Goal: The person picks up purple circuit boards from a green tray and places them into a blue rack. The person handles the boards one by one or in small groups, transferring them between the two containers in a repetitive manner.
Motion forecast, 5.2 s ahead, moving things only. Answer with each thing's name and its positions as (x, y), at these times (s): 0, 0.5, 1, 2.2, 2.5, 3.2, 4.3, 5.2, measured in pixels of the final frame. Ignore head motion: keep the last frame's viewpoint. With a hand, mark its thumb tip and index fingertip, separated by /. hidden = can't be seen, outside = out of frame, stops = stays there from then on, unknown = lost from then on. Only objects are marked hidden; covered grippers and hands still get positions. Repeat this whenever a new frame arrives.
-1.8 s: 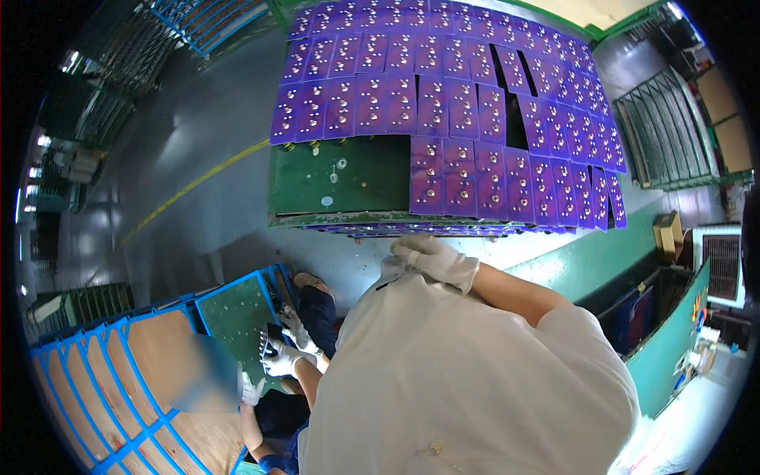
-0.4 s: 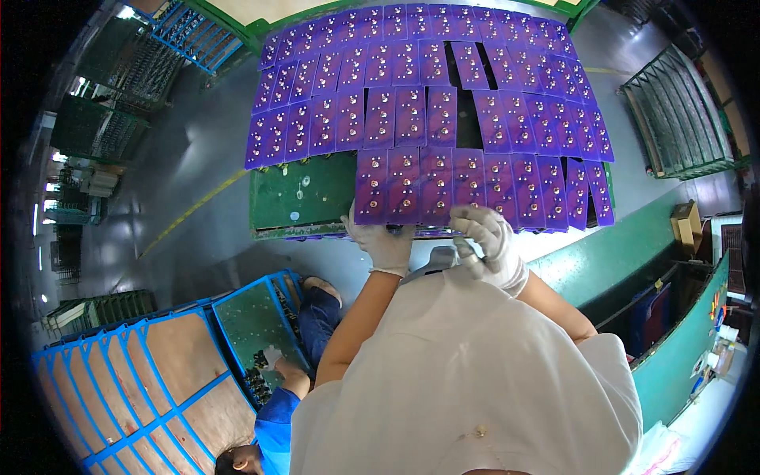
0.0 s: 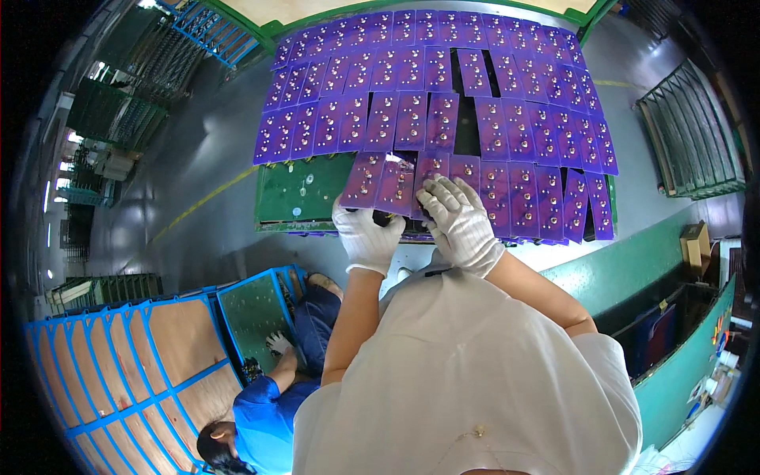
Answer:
pair of purple circuit boards: (380, 184) (349, 209) (383, 214) (308, 220) (277, 239) (233, 301) (239, 361) hidden
pair of purple circuit boards: (449, 176) (449, 176) (449, 176) (449, 176) (449, 176) (449, 176) (449, 176) (441, 193)
left hand: (399, 213)/(384, 188) (379, 237)/(360, 216) (415, 240)/(400, 216) (358, 248)/(329, 216) (326, 250)/(298, 231) (261, 294)/(241, 299) (250, 328)/(243, 337) (468, 218)/(435, 197)
right hand: (433, 223)/(424, 193) (432, 233)/(422, 207) (413, 160)/(362, 177) (340, 162)/(303, 180) (313, 172)/(278, 193) (284, 271)/(275, 272) (405, 256)/(404, 256) (496, 269)/(483, 251)

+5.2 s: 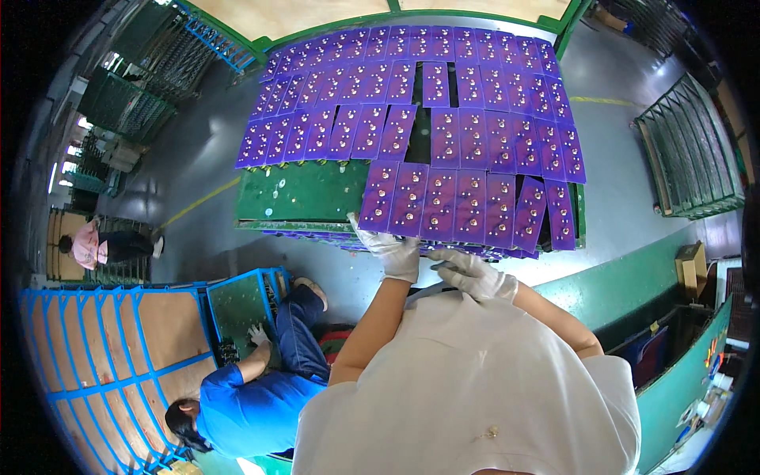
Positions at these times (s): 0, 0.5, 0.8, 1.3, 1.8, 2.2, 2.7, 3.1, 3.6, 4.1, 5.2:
pair of purple circuit boards: (393, 198) (382, 203) (353, 255) (330, 284) (242, 307) (217, 310) (207, 304) (211, 298) (215, 298) (203, 303) (208, 288)
left hand: (422, 224)/(388, 202) (403, 226)/(381, 205) (379, 267)/(347, 248) (313, 308)/(319, 271) (245, 323)/(244, 296) (217, 326)/(216, 300) (205, 321)/(206, 298) (210, 312)/(211, 289) (221, 311)/(220, 287) (206, 317)/(207, 295) (233, 287)/(217, 291)
right hand: (443, 274)/(433, 257) (424, 276)/(422, 236) (425, 283)/(401, 269) (369, 227)/(338, 237) (286, 254)/(267, 260) (250, 264)/(238, 271) (246, 256)/(232, 263) (242, 252)/(230, 264) (237, 256)/(227, 265) (235, 256)/(222, 267) (271, 253)/(267, 265)

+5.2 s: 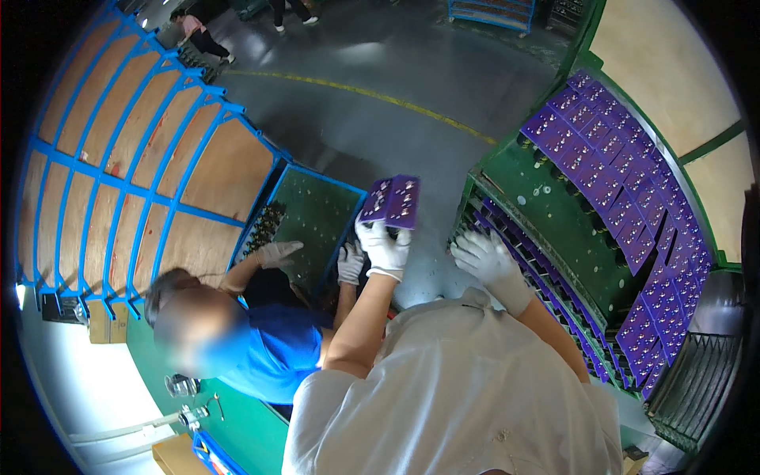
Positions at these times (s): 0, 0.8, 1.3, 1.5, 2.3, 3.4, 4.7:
pair of purple circuit boards: (391, 202) (312, 250) hidden hidden hidden hidden hidden
purple circuit board: (631, 332) (631, 332) (631, 332) (631, 332) (634, 328) (646, 345) (565, 289)
pair of purple circuit boards: (640, 356) (640, 356) (640, 356) (640, 356) (640, 356) (637, 335) (590, 272)
left hand: (406, 221)/(384, 207) (314, 242)/(301, 257) (468, 228)/(461, 213) (566, 306)/(575, 286) (608, 339)/(615, 327) (623, 347)/(632, 320) (555, 295)/(544, 256)
right hand: (498, 238)/(467, 236) (543, 284)/(521, 284) (554, 320)/(546, 315) (571, 339)/(567, 332) (603, 373)/(601, 365) (642, 340)/(643, 327) (574, 300)/(570, 280)

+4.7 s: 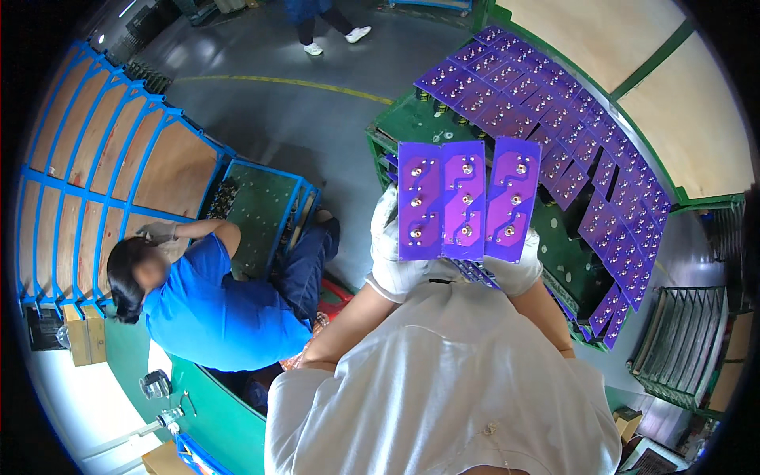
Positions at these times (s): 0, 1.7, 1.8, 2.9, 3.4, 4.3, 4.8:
purple circuit board: (419, 201) (345, 255) (340, 254) (321, 265) (399, 218) (531, 257) (559, 254)
pair of purple circuit boards: (488, 199) (312, 177) (302, 181) (234, 240) hidden hidden hidden
pair of purple circuit boards: (609, 316) (609, 316) (609, 316) (609, 316) (609, 316) (615, 319) (613, 331)
left hand: (433, 220)/(415, 183) (375, 276)/(381, 266) (373, 274)/(379, 265) (245, 247)/(231, 223) (380, 236)/(384, 218) (493, 264)/(500, 259) (517, 275)/(528, 245)
right hand: (479, 234)/(471, 214) (330, 206)/(320, 196) (320, 201)/(309, 197) (243, 230)/(247, 235) (533, 279)/(534, 277) (603, 320)/(618, 325) (611, 347)/(621, 330)

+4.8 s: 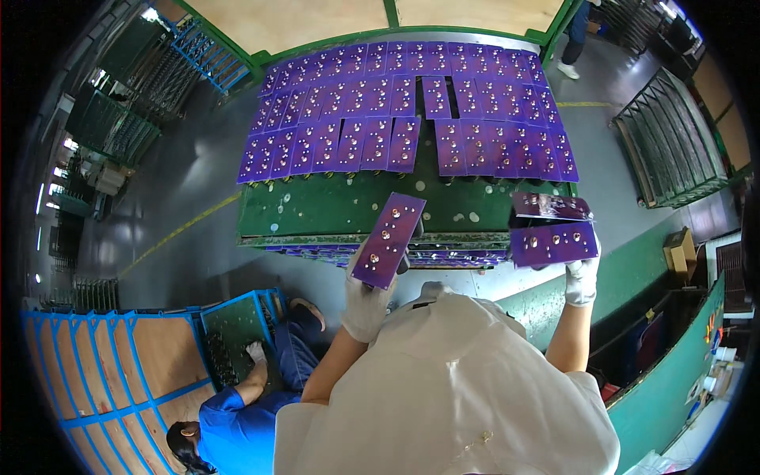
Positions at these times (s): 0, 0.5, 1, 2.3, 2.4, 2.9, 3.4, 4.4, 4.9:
purple circuit board: (389, 240) (354, 239) (291, 299) (238, 351) (237, 352) (240, 353) (241, 350) (262, 376) (274, 393)
pair of purple circuit boards: (553, 230) (432, 250) (344, 264) (251, 310) (254, 309) (254, 321) (255, 317) (256, 348) (259, 375)
left hand: (395, 272)/(382, 242) (369, 278)/(358, 252) (294, 331)/(290, 308) (234, 364)/(229, 339) (233, 362)/(229, 343) (245, 353)/(238, 340) (229, 357)/(234, 337) (258, 385)/(256, 368) (271, 406)/(270, 387)
right hand: (561, 249)/(567, 219) (465, 239)/(430, 203) (340, 226)/(311, 230) (239, 289)/(232, 303) (240, 289)/(234, 303) (235, 296)/(229, 310) (248, 309)/(244, 314) (240, 335)/(242, 345) (245, 370)/(250, 379)

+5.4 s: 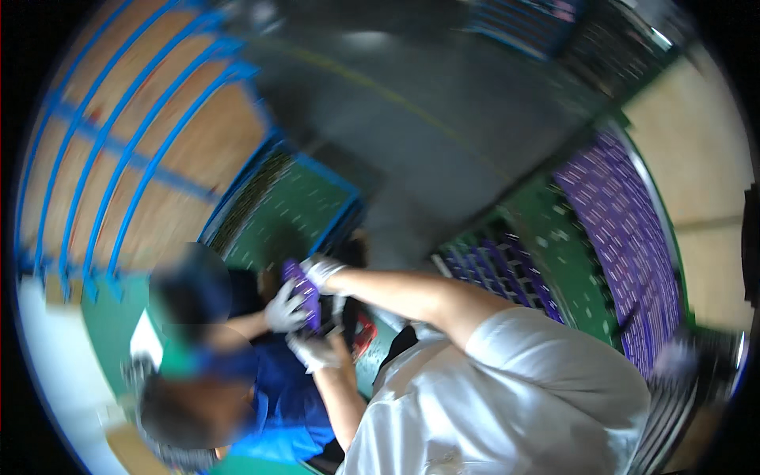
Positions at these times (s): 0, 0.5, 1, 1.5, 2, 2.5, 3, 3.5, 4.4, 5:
three purple circuit boards: (638, 356) (638, 356) (638, 356) (638, 356) (647, 350) (645, 351) (642, 381) (651, 412) (644, 393) (603, 325)
purple circuit board: hidden (652, 301) (652, 301) (652, 301) (649, 296) (647, 295) (640, 325) stops
left hand: (297, 317)/(306, 299) (368, 247)/(358, 229) (574, 335)/(581, 330) (600, 335)/(608, 315) (622, 333)/(624, 326) (619, 334)/(623, 327) (611, 376)/(616, 365) (635, 398)/(642, 383) (596, 375)/(605, 346) (555, 333)/(553, 293)
right hand: (307, 282)/(310, 279) (402, 281)/(393, 290) (597, 382)/(596, 374) (604, 366)/(616, 367) (624, 355)/(626, 352) (630, 355)/(629, 351) (620, 382)/(628, 378) (615, 414)/(621, 390) (630, 391)/(636, 357) (573, 339)/(599, 285)

